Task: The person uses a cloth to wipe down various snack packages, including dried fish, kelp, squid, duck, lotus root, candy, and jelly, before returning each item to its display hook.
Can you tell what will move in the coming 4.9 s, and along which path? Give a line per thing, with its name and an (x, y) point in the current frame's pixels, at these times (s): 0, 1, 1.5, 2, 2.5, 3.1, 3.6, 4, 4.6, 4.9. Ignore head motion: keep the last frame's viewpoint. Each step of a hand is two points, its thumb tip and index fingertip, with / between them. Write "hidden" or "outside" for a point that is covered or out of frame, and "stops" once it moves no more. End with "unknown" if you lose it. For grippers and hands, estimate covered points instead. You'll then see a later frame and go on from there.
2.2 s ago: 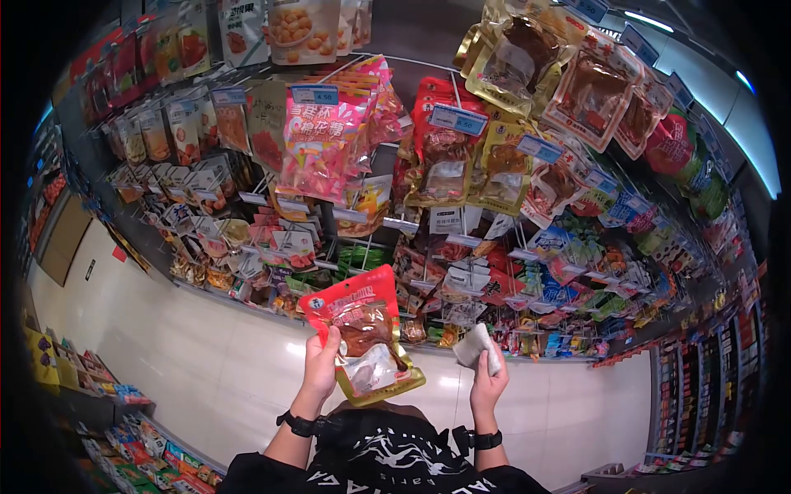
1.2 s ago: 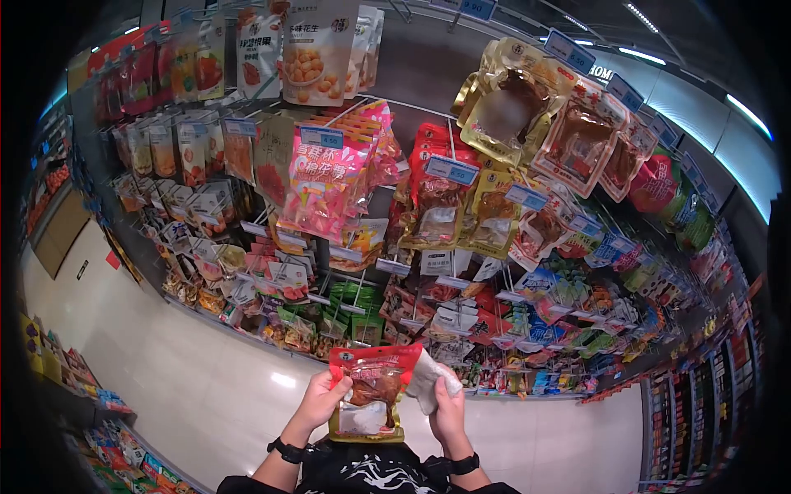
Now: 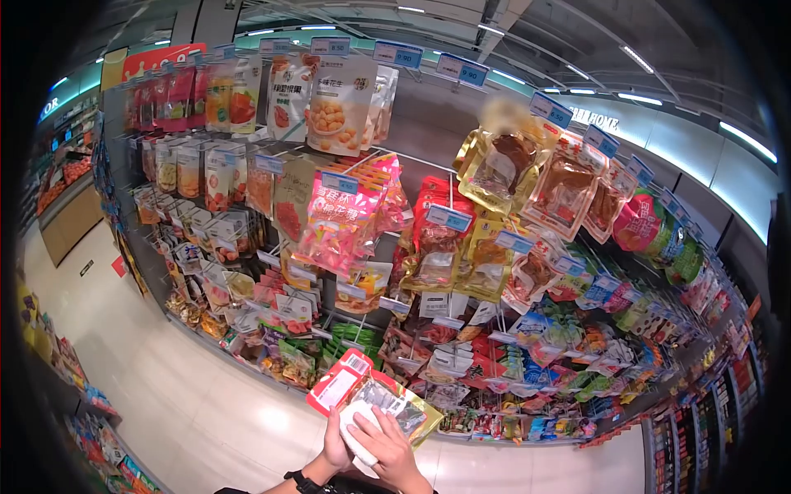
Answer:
red and gold meat snack packet: (374, 398) (360, 428) (319, 414) (349, 403) (391, 393) (360, 385) (360, 353) (364, 343) (392, 340) (393, 336)
white wiping cloth: (360, 430) (342, 412) (420, 449) (530, 468) (402, 402) (420, 384) (384, 374) (382, 344) (424, 338) (423, 329)
left hand: (328, 406)/(364, 400) (331, 413)/(347, 414) (293, 393)/(303, 392) (336, 380)/(339, 378) (373, 369)/(388, 369) (322, 357)/(335, 351) (373, 367)/(353, 333) (347, 319)/(357, 319) (389, 320)/(391, 324) (387, 313)/(387, 301)
right hand: (361, 447)/(352, 426) (350, 432)/(337, 410) (438, 460)/(419, 443) (526, 484)/(539, 461) (406, 425)/(403, 397) (415, 396)/(419, 377) (382, 385)/(384, 362) (382, 349)/(385, 335) (404, 333)/(413, 326) (407, 325)/(413, 323)

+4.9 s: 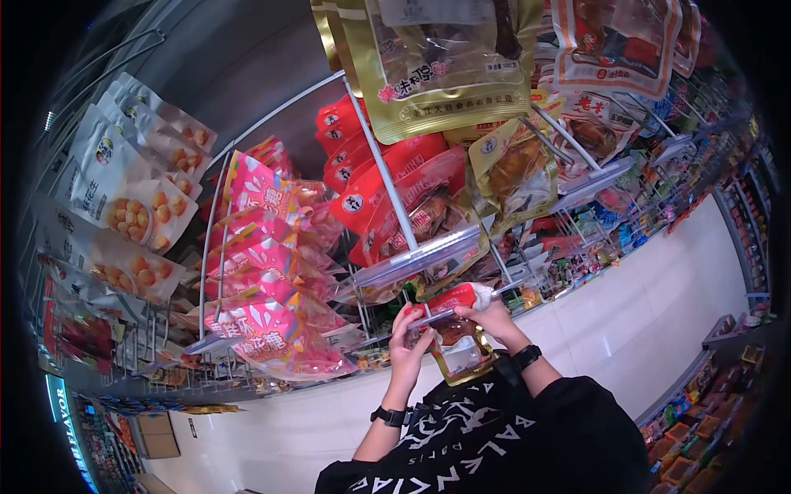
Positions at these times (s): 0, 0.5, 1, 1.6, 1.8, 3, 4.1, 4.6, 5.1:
white wiping cloth: (481, 296) (475, 292) (470, 283) hidden hidden (467, 357) (513, 477) (554, 445) (584, 398)
left hand: (430, 330)/(417, 310) (439, 346)/(438, 331) (437, 335)/(426, 316) (423, 308)/(418, 302) (419, 298)/(416, 294) (464, 373)/(467, 365) (506, 484)/(504, 467) (556, 454)/(547, 438) (584, 409)/(577, 398)
right hand: (460, 310)/(463, 293) (452, 304)/(455, 296) (448, 298)/(445, 284) (460, 279)/(462, 264) (471, 277)/(471, 262) (475, 361)/(467, 344) (547, 475)/(528, 452) (572, 440)/(563, 425) (607, 394)/(600, 381)

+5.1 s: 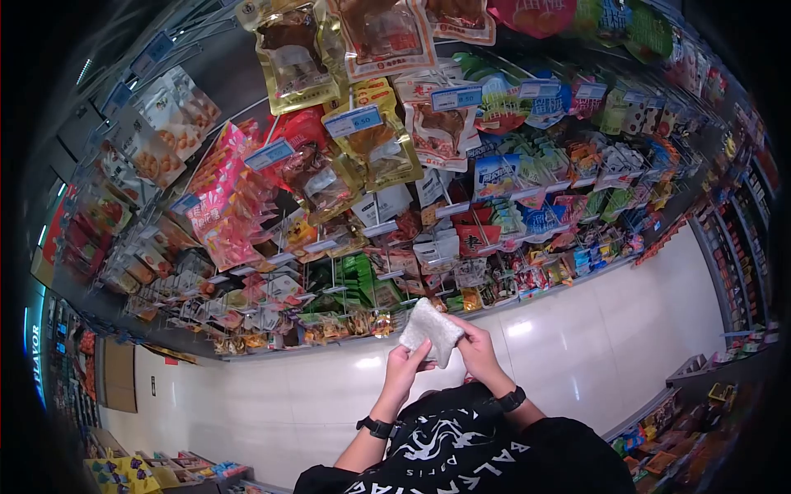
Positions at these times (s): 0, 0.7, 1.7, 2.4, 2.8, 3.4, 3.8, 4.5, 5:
white wiping cloth: (429, 332) (440, 305) (465, 232) (475, 245) (481, 253) (445, 337) (462, 333) (450, 469) outside
white pouch of spicy squid: (373, 217) (373, 217) hidden (389, 220) (403, 251) (434, 313) (443, 375) (375, 474) (401, 489)
left hand: (427, 343)/(428, 337) (447, 312)/(439, 299) (395, 238)/(372, 236) (390, 229)/(388, 231) (378, 258)/(384, 254) (414, 334)/(417, 326) (428, 387)/(433, 379) (351, 487)/(358, 476) (387, 477)/(401, 472)
right hand: (452, 333)/(443, 317) (473, 313)/(462, 292) (470, 229)/(470, 224) (475, 231)/(474, 225) (493, 258)/(492, 251) (449, 356)/(431, 337) (463, 352)/(456, 332) (464, 476)/(447, 465) outside

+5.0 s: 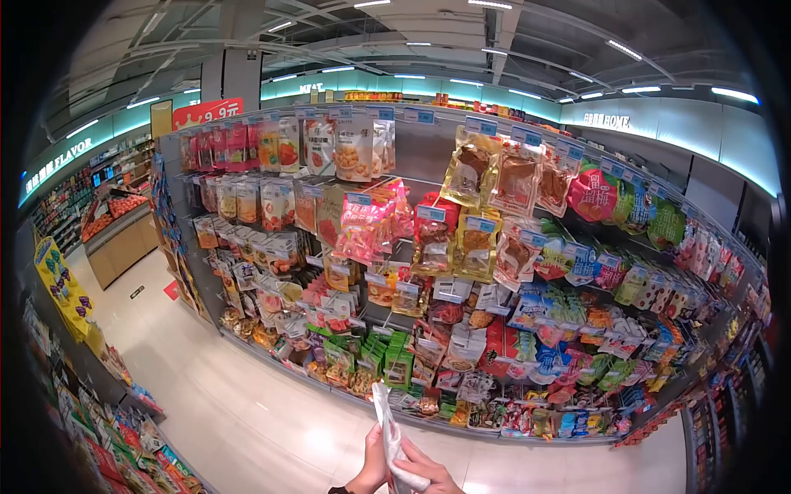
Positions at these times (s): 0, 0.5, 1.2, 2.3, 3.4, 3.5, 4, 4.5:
white wiping cloth: (407, 463) (451, 452) (428, 477) (448, 456) (411, 455) (405, 464) (473, 430) (494, 414)
white pouch of spicy squid: (388, 438) (425, 445) (387, 449) (394, 422) (388, 403) (378, 396) (404, 396) (444, 378)
left hand: (383, 425)/(394, 428) (411, 427)/(422, 433) (402, 430)/(414, 425) (362, 413)/(375, 412) (384, 417)/(387, 410) (373, 410)/(377, 401) (398, 412)/(395, 403) (447, 394)/(442, 388)
right hand: (409, 476)/(396, 459) (434, 457)/(434, 435) (429, 485)/(415, 470) (439, 461)/(438, 441) (418, 474)/(404, 456) (421, 480)/(403, 463) (474, 423)/(468, 418) (498, 409)/(496, 405)

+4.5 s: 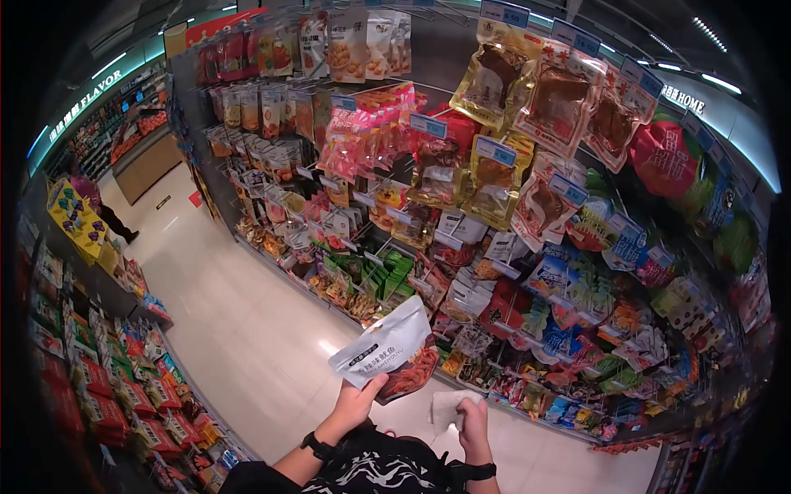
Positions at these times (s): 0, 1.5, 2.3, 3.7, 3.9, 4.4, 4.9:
white wiping cloth: (450, 409) (473, 289) (468, 277) (520, 340) (523, 353) (531, 395) (535, 410)
white pouch of spicy squid: (389, 353) (459, 257) (459, 243) hidden hidden (466, 238) (466, 238)
white pouch of lotus root slices: (499, 253) hidden hidden hidden hidden (514, 261) (526, 295)
left hand: (384, 376)/(386, 365) (444, 235)/(443, 230) unknown
right hand: (457, 405)/(457, 399) (468, 278)/(471, 283) (467, 263)/(470, 268) (530, 329)/(531, 333) (533, 342)/(535, 345) (543, 384)/(543, 386) (544, 408)/(546, 405)

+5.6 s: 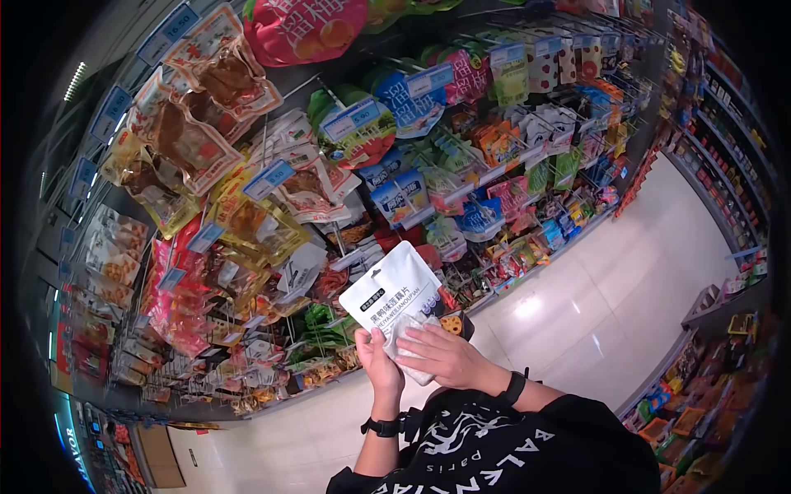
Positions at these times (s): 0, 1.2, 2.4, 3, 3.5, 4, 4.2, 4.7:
white wiping cloth: (414, 350) (446, 327) (443, 318) (435, 280) (403, 260) (392, 255) (389, 250) (378, 241)
white pouch of lotus root slices: (403, 306) (394, 325) (402, 338) (402, 300) (383, 280) (370, 274) (367, 269) (354, 258)
left hand: (375, 330)/(379, 333) (362, 335)/(372, 331) (369, 328)/(374, 325) (364, 307)/(348, 296) (342, 275)/(325, 259) (332, 270)/(328, 262) (329, 269)/(326, 262) (324, 269)/(325, 264)
right hand: (434, 361)/(402, 351) (450, 353)/(435, 321) (431, 328)/(418, 304) (417, 287)/(417, 278) (389, 268)/(390, 261) (379, 262)/(381, 258) (376, 259)/(379, 254) (369, 243)/(373, 239)

